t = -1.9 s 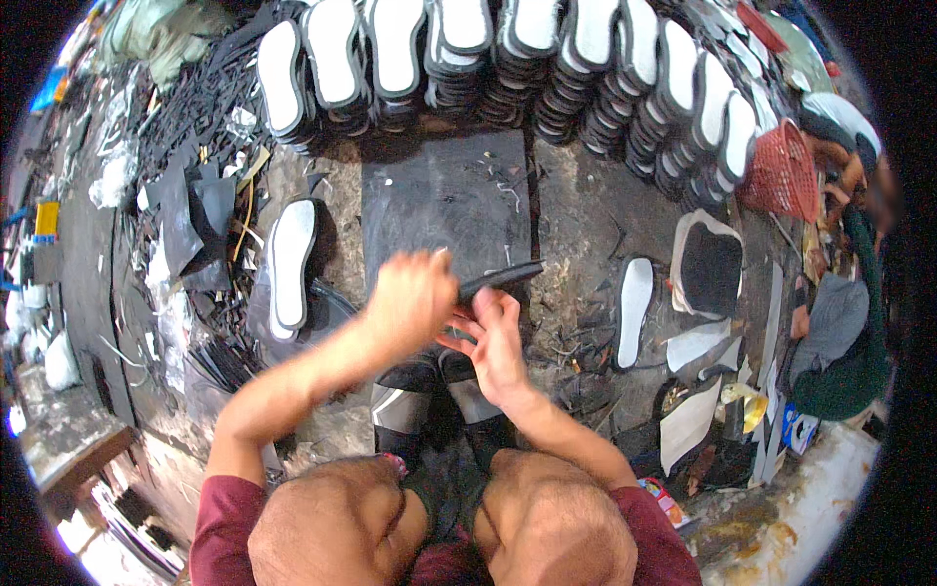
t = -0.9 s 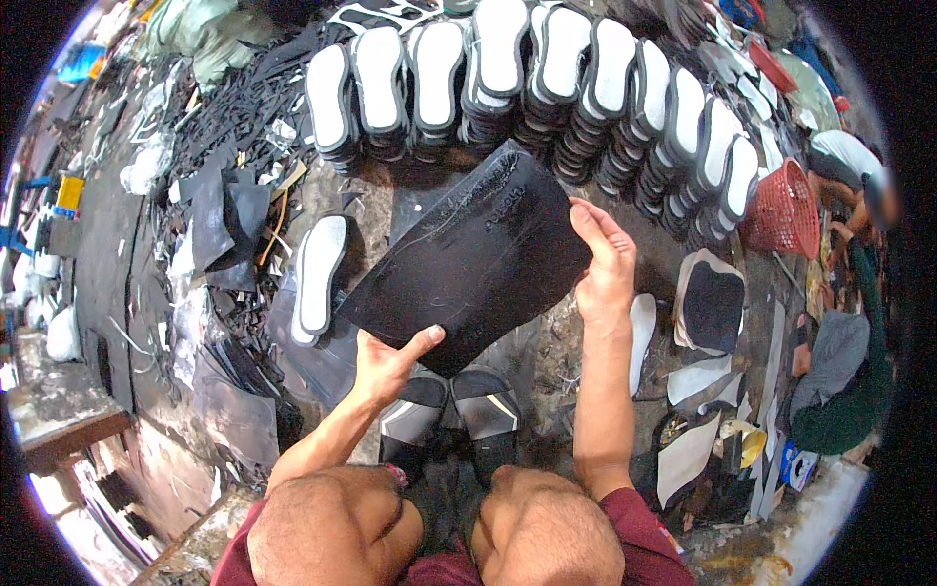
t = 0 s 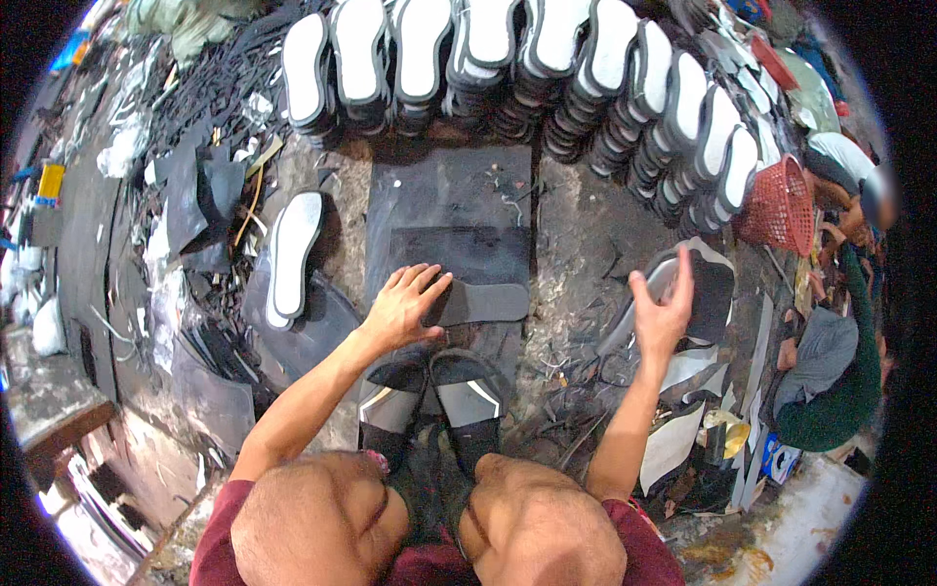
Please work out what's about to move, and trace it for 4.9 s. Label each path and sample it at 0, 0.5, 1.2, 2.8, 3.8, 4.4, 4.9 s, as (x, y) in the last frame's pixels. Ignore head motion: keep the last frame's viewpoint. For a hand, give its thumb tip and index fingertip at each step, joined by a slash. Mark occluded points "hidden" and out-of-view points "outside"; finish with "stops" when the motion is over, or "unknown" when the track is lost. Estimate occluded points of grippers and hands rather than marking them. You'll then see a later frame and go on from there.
black rubber sheet: (460, 264) (464, 285) (464, 285) (446, 338) (426, 358) (207, 202) (207, 202)
gray and white shoe sole: (641, 300) (465, 257) (464, 258) hidden hidden hidden hidden
gray and white shoe sole: (296, 253) (296, 253) (296, 253) (296, 253) (296, 253) (309, 247) (586, 254)
gray and white shoe sole: (277, 275) (277, 275) (277, 275) (277, 275) (277, 275) (297, 260) (568, 276)
left hand: (440, 337)/(449, 277) (396, 261)/(389, 248) (402, 266)/(395, 253) (426, 371)/(424, 316) (400, 276)/(412, 286) (306, 292)/(269, 275) (258, 308)/(247, 299)
right hand: (632, 279)/(680, 248) (530, 259)/(541, 236) (527, 257)/(536, 238) (474, 332)/(503, 321) (444, 282)/(443, 280) (401, 300)/(404, 274) (563, 308)/(598, 274)

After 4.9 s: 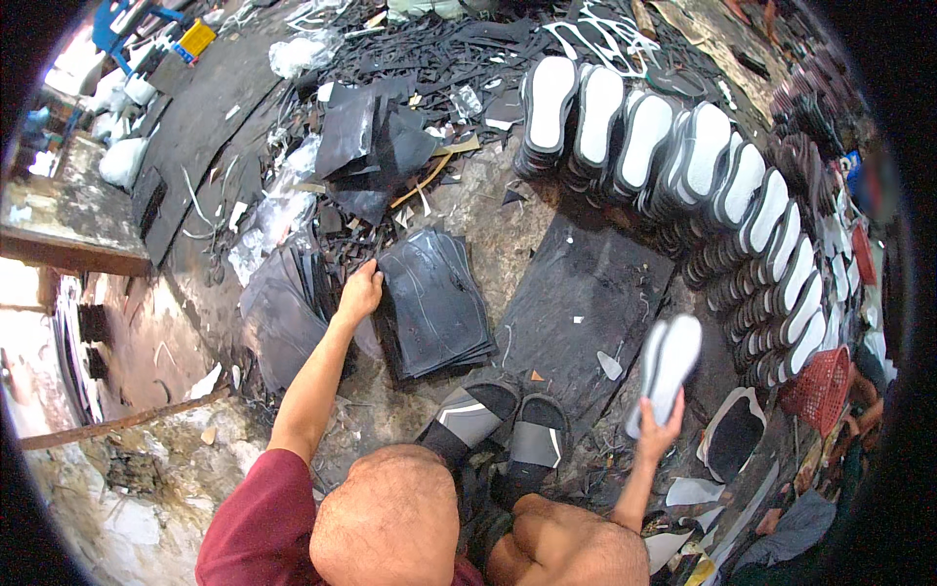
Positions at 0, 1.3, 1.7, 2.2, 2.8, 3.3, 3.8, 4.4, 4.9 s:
black rubber sheet: (432, 300) (432, 300) (432, 300) (440, 307) (431, 306) (461, 392) (584, 323) (603, 329) (603, 329)
gray and white shoe sole: (674, 366) (673, 409) (673, 409) (673, 409) (673, 409) (673, 409) (673, 409) (619, 367) (674, 434)
gray and white shoe sole: (650, 378) (654, 409) (654, 409) (654, 409) (654, 409) (654, 409) (654, 409) (594, 365) (598, 361)
left hand: (378, 273)/(370, 259) (405, 261)/(399, 257) (394, 256)/(391, 250) (421, 244)/(419, 232) (415, 349)/(410, 344) (379, 328)/(393, 299) (525, 319)/(518, 293) (595, 404)/(598, 369) (565, 392)/(594, 358)
right hand: (639, 401)/(673, 386) (507, 368)/(513, 346) (509, 367)/(516, 346) (499, 364)/(503, 344) (444, 411)/(453, 363) (476, 409)/(476, 382) (679, 356)/(704, 347) (592, 423)/(640, 393) (649, 449)/(690, 438)

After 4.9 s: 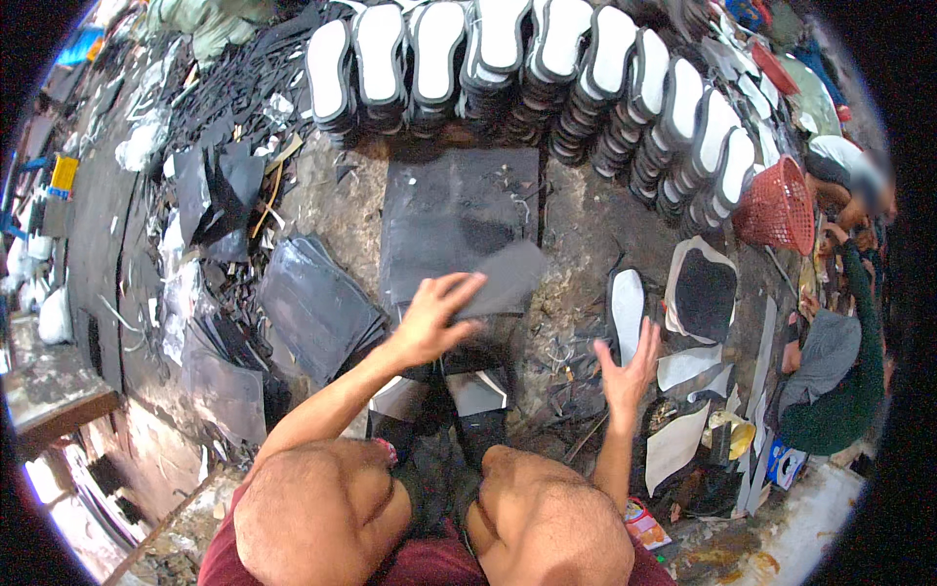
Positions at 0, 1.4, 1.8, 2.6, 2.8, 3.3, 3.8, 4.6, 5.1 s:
black rubber sheet: (447, 256) (447, 256) (447, 256) (447, 256) (447, 256) (474, 279) (477, 213) (479, 265) (456, 274)
gray and white shoe sole: (490, 283) (454, 284) (457, 284) (454, 280) (466, 282) (478, 271) hidden hidden (483, 259)
left hand: (470, 330)/(479, 283) (395, 287)/(390, 278) (395, 286)/(390, 279) (397, 285)/(391, 266) (422, 302)/(442, 283) (434, 296)/(441, 272) (429, 276)/(442, 239) (396, 296)/(400, 260) (493, 398)/(516, 378)
right hand: (600, 346)/(643, 316) (513, 281)/(523, 261) (512, 282)/(521, 261) (498, 280)/(513, 258) (498, 281)/(514, 260) (552, 327)/(568, 311) (503, 245)/(513, 200) (554, 190)/(550, 179) (510, 249)/(519, 202)

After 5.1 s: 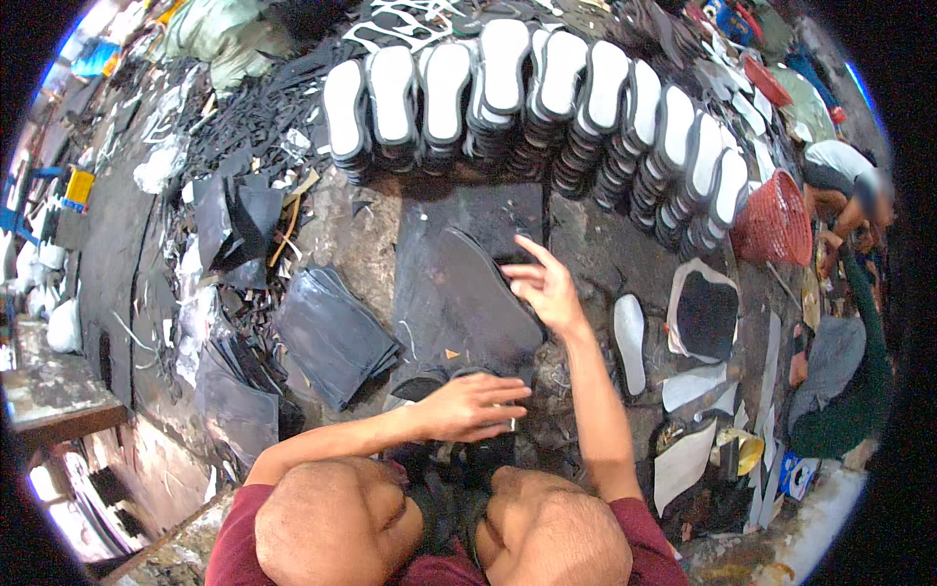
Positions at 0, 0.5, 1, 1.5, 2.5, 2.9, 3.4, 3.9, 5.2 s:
black rubber sheet: (466, 305) (490, 292) (484, 288) (468, 299) (468, 299) (468, 299) (468, 299) (378, 333) (364, 357)
gray and white shoe sole: (630, 343) (625, 325) (626, 273) (503, 310) (475, 320) (475, 320) (475, 317) hidden hidden
gray and white shoe sole: (490, 290) (502, 270) (488, 261) (467, 277) (467, 277) (467, 277) (467, 277) hidden hidden
left hand: (502, 422)/(523, 401) (460, 270)/(494, 233) (439, 288)/(464, 242) (413, 286)/(403, 269) (421, 326)/(415, 316) (422, 325)/(416, 315) (423, 319)/(415, 311) (373, 249)/(404, 240) (336, 262)/(394, 232)
right hand: (516, 280)/(524, 235) (606, 299)/(635, 278) (613, 263)/(651, 226) (569, 305)/(581, 264) (530, 312)/(537, 292) (528, 310)/(537, 292) (526, 310)/(547, 295) (401, 457)/(389, 425) (415, 331)/(497, 266)

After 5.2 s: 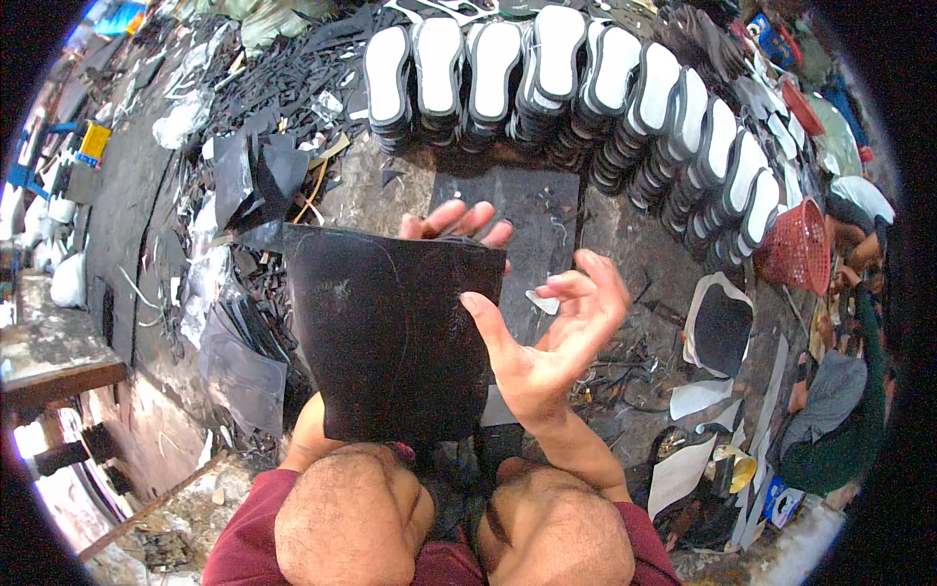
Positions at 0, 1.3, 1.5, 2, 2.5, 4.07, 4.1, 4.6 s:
black rubber sheet: (395, 334) (482, 369) (471, 368) (264, 178) (254, 181) stops
black rubber sheet: (341, 301) (341, 301) (341, 301) (341, 301) (359, 301) (497, 286) stops
gray and white shoe sole: (556, 51) (556, 51) (556, 51) (556, 51) (556, 51) (556, 51) (556, 51) (571, 33)
left hand: (378, 229)/(445, 204) (472, 320)/(497, 287) (465, 277)/(469, 281) (234, 222)/(241, 217) (314, 279)/(306, 273) (485, 163)/(481, 139) (493, 137)/(489, 114) (524, 85)/(518, 82)
right hand: (459, 312)/(555, 254) (511, 295)/(510, 284) (510, 280)/(504, 266) (604, 249)/(604, 226) (508, 308)/(509, 285) (587, 248)/(599, 218) (584, 223)/(595, 189) (555, 82)/(553, 42)

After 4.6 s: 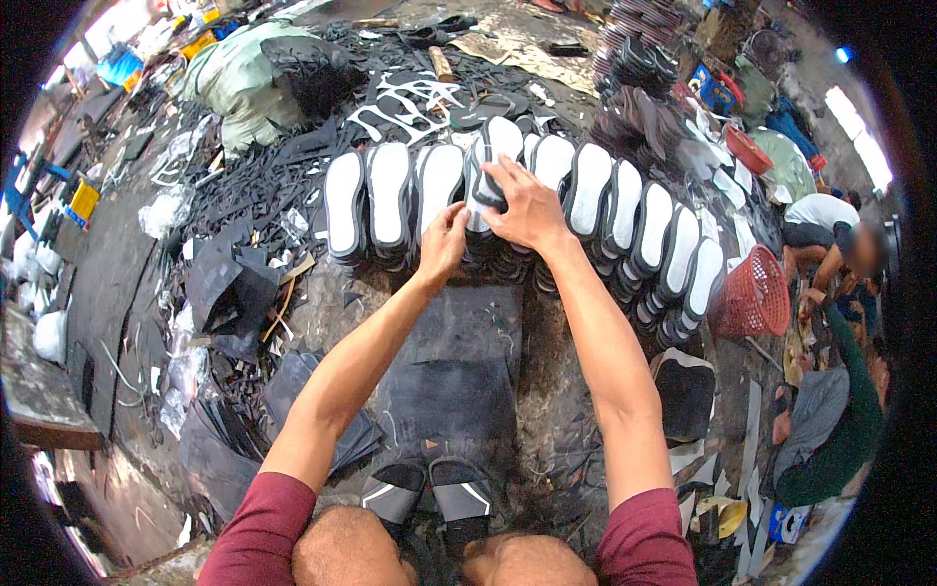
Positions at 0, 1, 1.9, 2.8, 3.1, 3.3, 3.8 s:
gray and white shoe sole: (502, 158) (554, 375) (559, 439) stops
gray and white shoe sole: (479, 190) (359, 377) (604, 397) (456, 410) stops
left hand: (466, 210)/(462, 205) (341, 388)/(365, 373) (423, 429)/(430, 411) (395, 415)/(393, 410) (398, 421)/(391, 416) stops
right hand: (491, 207)/(488, 167) (549, 438)/(586, 408) (640, 419)/(665, 403) (513, 406)/(520, 387) (507, 412)/(515, 394) stops

